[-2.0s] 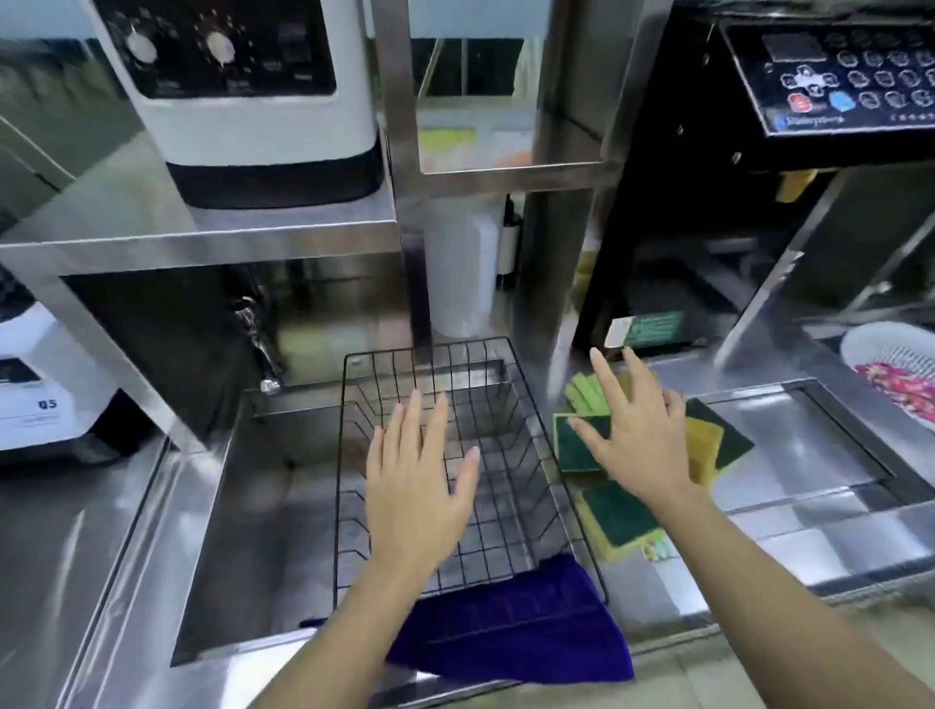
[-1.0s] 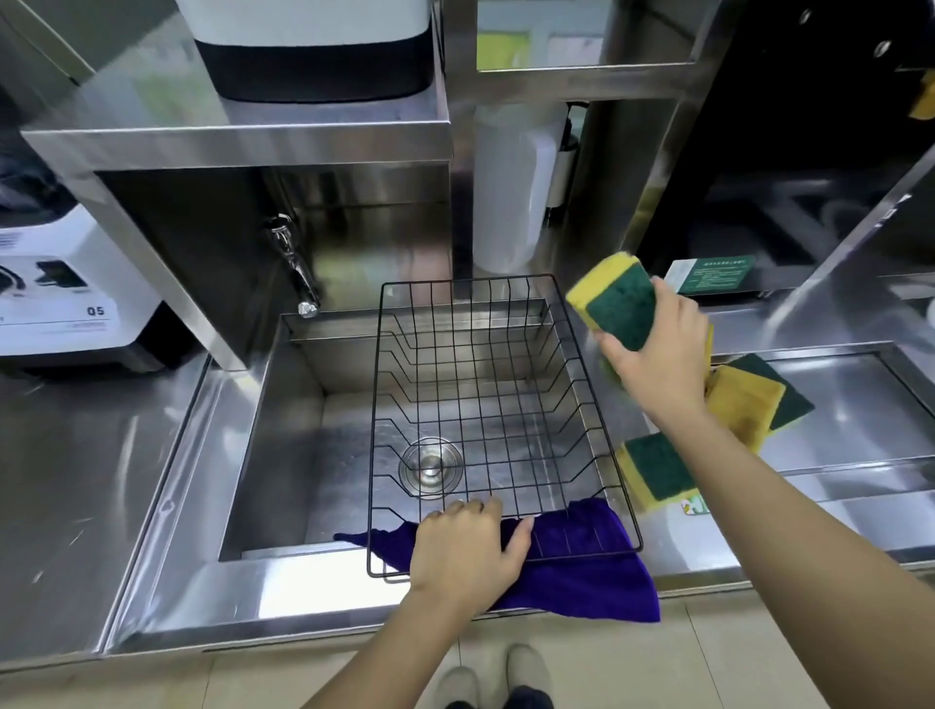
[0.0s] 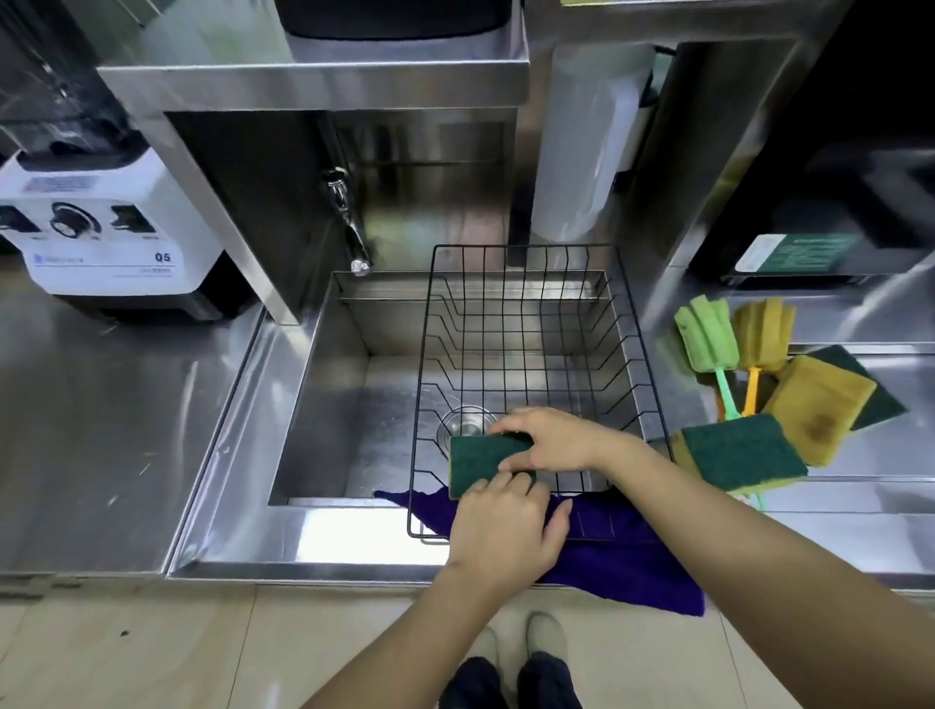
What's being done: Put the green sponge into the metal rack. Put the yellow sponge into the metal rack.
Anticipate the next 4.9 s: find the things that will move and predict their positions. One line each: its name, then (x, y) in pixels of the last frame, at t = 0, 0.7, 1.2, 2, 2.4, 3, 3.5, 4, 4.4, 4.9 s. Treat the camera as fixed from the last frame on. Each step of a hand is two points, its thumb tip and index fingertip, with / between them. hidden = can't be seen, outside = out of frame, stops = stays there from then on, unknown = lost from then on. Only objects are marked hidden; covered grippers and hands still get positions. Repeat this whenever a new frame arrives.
green and yellow sponge: (739, 453) (745, 460) (747, 384) (481, 394) (488, 406) stops
yellow sponge with green pad: (817, 406) (817, 406) (817, 406) (817, 406) (817, 406) (817, 406) (806, 416) (739, 292) (523, 302) (476, 343)
left hand: (564, 498)/(532, 515) (697, 532)/(643, 517) (672, 524)/(614, 516) (560, 496)/(515, 509) (560, 495)/(520, 510) (688, 516)/(636, 511) (708, 522)/(657, 523) (683, 528)/(619, 510) (613, 522)/(570, 499) (601, 508)/(563, 490)
right hand: (498, 463)/(483, 432) (755, 463)/(708, 392) (715, 415)/(733, 343) (484, 420)/(485, 357) (499, 417)/(484, 376) (642, 355)/(649, 323) (807, 416)/(867, 430) (720, 311)/(770, 290) (531, 334)/(545, 288) (514, 361)/(497, 325)

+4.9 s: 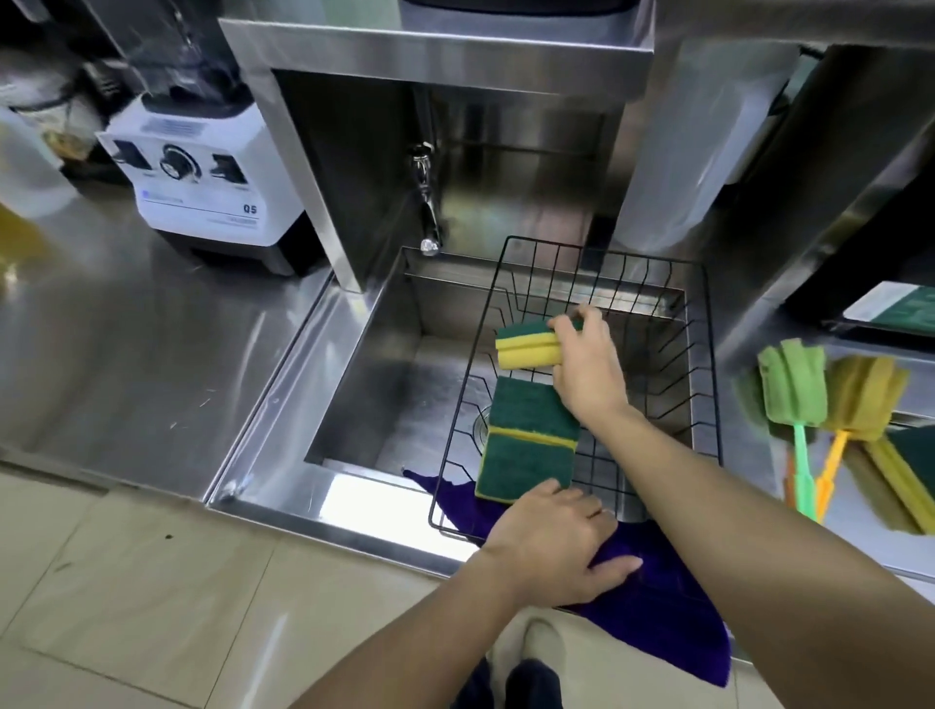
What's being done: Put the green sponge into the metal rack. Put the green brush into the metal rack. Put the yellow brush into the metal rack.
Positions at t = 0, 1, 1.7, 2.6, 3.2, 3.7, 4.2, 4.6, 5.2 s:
yellow sponge with green pad: (532, 344) (547, 358) stops
dark green and yellow sponge: (909, 471) (909, 471) outside (620, 297) (551, 298) (547, 309) (553, 310) stops
left hand: (632, 545)/(594, 515) (741, 592)/(683, 544) (768, 600)/(696, 554) (645, 540)/(599, 521) (632, 534)/(594, 520) (628, 534)/(595, 524) (628, 536)/(595, 531) (712, 575)/(648, 539) (739, 592)/(676, 539)
right hand: (568, 370)/(557, 329) (696, 343)/(689, 332) (917, 508)/outside (615, 340)/(649, 292) (564, 329)/(573, 295) (562, 333)/(566, 309) (568, 342)/(574, 312) (724, 334)/(744, 315) (806, 478)/(817, 461)

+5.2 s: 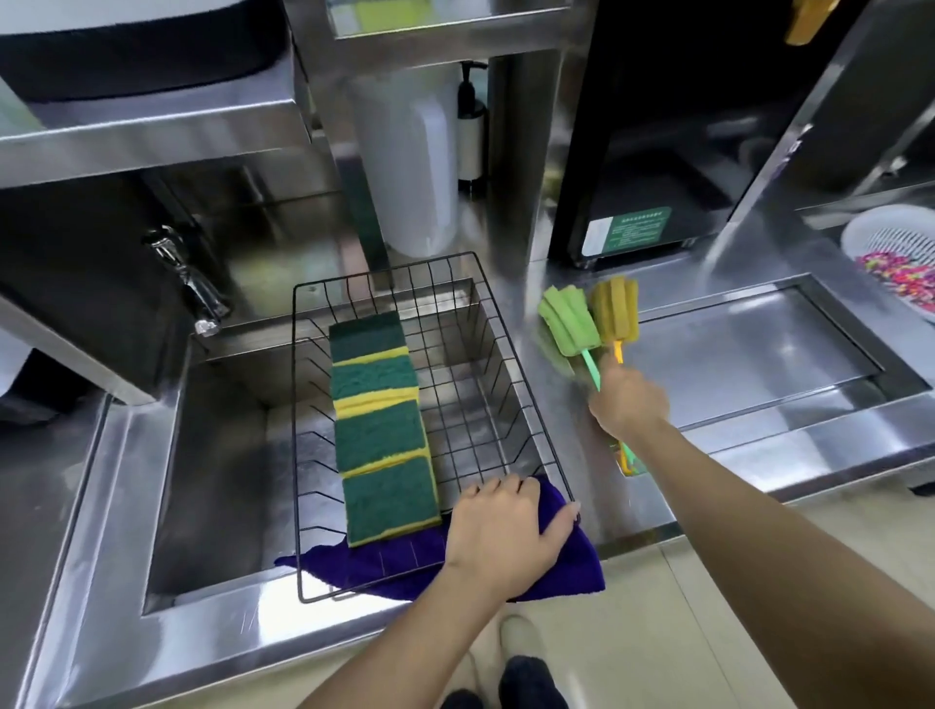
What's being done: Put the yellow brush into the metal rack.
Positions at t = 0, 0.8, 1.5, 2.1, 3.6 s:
green sponge brush: (587, 358) (460, 348) (440, 389) stops
yellow sponge brush: (618, 341) (618, 341) (618, 341) (618, 351) (466, 372)
left hand: (576, 507)/(534, 487) (535, 508)/(502, 493) (529, 519)/(492, 530) (585, 510)/(539, 493) (552, 513)/(514, 488)
right hand: (606, 389)/(610, 372) (449, 370)/(466, 378) (449, 415)/(454, 401) (617, 362)/(635, 356) (481, 422)/(489, 431)

